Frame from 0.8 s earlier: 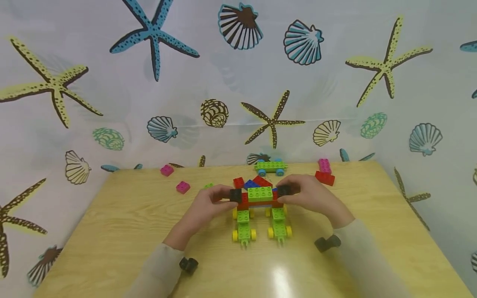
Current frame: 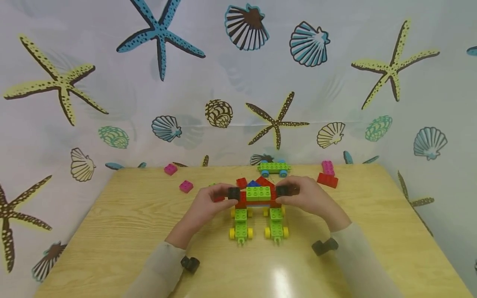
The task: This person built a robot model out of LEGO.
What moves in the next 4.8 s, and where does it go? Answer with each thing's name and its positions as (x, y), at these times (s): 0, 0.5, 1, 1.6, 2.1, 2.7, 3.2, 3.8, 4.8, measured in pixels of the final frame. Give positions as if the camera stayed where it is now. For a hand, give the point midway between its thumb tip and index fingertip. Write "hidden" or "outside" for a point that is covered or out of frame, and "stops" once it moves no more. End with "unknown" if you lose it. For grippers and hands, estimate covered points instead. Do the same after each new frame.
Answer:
blue 2x4 LEGO brick: (280, 194) (280, 194) (280, 194) (279, 198) (279, 198) (285, 190) (276, 176) (250, 184) (249, 187)
right hand: (260, 189) (261, 189) (267, 186) (266, 189) (267, 193) (274, 186) (267, 174) (245, 179) (242, 181)

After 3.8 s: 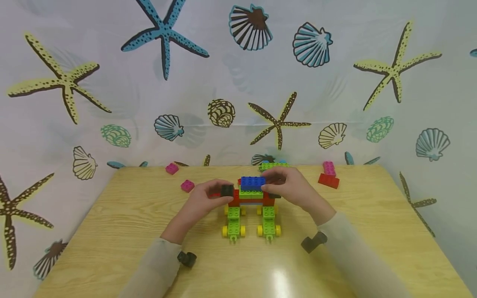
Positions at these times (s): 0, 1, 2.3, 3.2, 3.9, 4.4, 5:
multicolored LEGO robot model with yellow wheels: (251, 206) (251, 207) (250, 207) (243, 208) (210, 208) (207, 206) (206, 205)
blue 2x4 LEGO brick: (253, 183) (251, 187) (250, 187) (242, 190) (208, 190) (205, 187) (205, 187)
left hand: (221, 187) (226, 184) (227, 190) (210, 193) (182, 193) (178, 192) (179, 192)
right hand: (247, 179) (243, 181) (238, 183) (251, 176) (252, 183) (249, 185) (251, 188)

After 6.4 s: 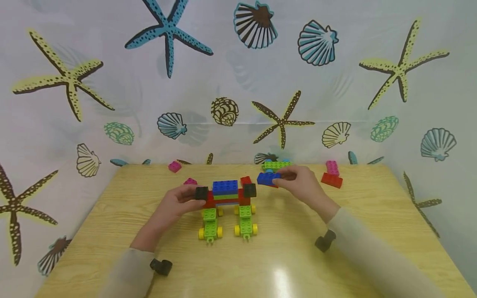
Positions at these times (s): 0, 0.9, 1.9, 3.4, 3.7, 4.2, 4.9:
multicolored LEGO robot model with yellow wheels: (227, 205) (266, 207) stops
blue 2x4 LEGO brick: (225, 187) (266, 194) stops
left hand: (196, 191) (233, 192) stops

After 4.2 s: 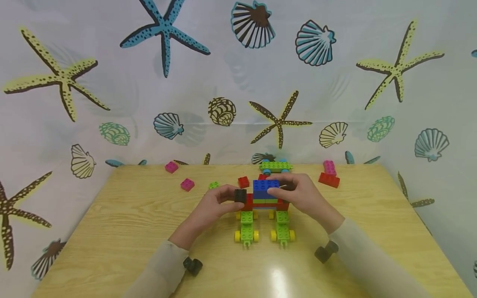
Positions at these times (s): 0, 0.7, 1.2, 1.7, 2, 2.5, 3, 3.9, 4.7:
red 2x4 LEGO brick: (329, 180) (329, 180) (329, 180) (329, 180) (329, 180) (329, 180) (331, 180) (315, 172) (292, 173)
right hand: (253, 182) (266, 179) (295, 175) (312, 173) (315, 175) (314, 177) (314, 176) (300, 168) (280, 170)

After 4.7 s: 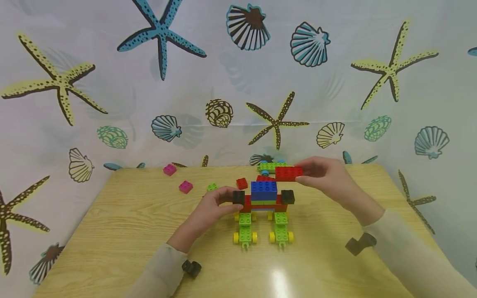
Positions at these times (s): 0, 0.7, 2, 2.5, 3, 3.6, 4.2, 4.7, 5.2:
multicolored LEGO robot model with yellow wheels: (263, 210) (263, 211) (263, 210) (264, 210) (263, 210) (263, 211) (273, 212) (299, 216) (311, 219)
blue 2x4 LEGO brick: (264, 198) (264, 198) (264, 198) (264, 198) (264, 197) (263, 198) (273, 198) (300, 203) (312, 207)
blue 2x4 LEGO brick: (264, 188) (262, 189) (262, 189) (262, 190) (262, 189) (263, 190) (271, 190) (299, 194) (311, 198)
red 2x4 LEGO brick: (288, 173) (279, 181) (278, 182) (278, 182) (278, 183) (278, 182) (288, 183) (318, 188) (332, 192)
left hand: (230, 195) (230, 195) (229, 195) (230, 195) (230, 195) (229, 195) (232, 197) (235, 185) (246, 170)
right hand: (277, 171) (269, 177) (267, 179) (267, 179) (257, 176) (252, 179) (261, 182) (288, 186) (300, 189)

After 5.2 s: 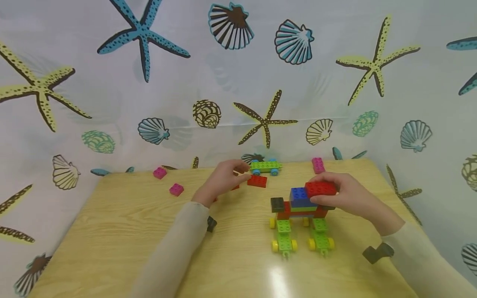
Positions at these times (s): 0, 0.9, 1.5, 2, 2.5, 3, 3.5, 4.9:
multicolored LEGO robot model with yellow wheels: (302, 217) (303, 217) (303, 217) (303, 217) (296, 218) (293, 220) stops
blue 2x4 LEGO brick: (303, 204) (304, 204) (303, 204) (304, 204) (297, 205) (294, 207) stops
blue 2x4 LEGO brick: (301, 195) (303, 195) (302, 195) (302, 195) (296, 197) (293, 200) (293, 204) (291, 204)
red 2x4 LEGO brick: (320, 190) (322, 189) (322, 189) (322, 189) (315, 190) (310, 192) (310, 192) (306, 192)
red 2x4 LEGO brick: (257, 181) (260, 183) (259, 182) (263, 182) (269, 183) (280, 188) (282, 193) (282, 195)
left hand: (237, 170) (243, 180) (245, 175) (246, 176) (248, 176) (257, 181) (258, 188) (258, 189)
right hand: (290, 188) (292, 187) (291, 186) (291, 186) (285, 188) (281, 190) (277, 188) (274, 190)

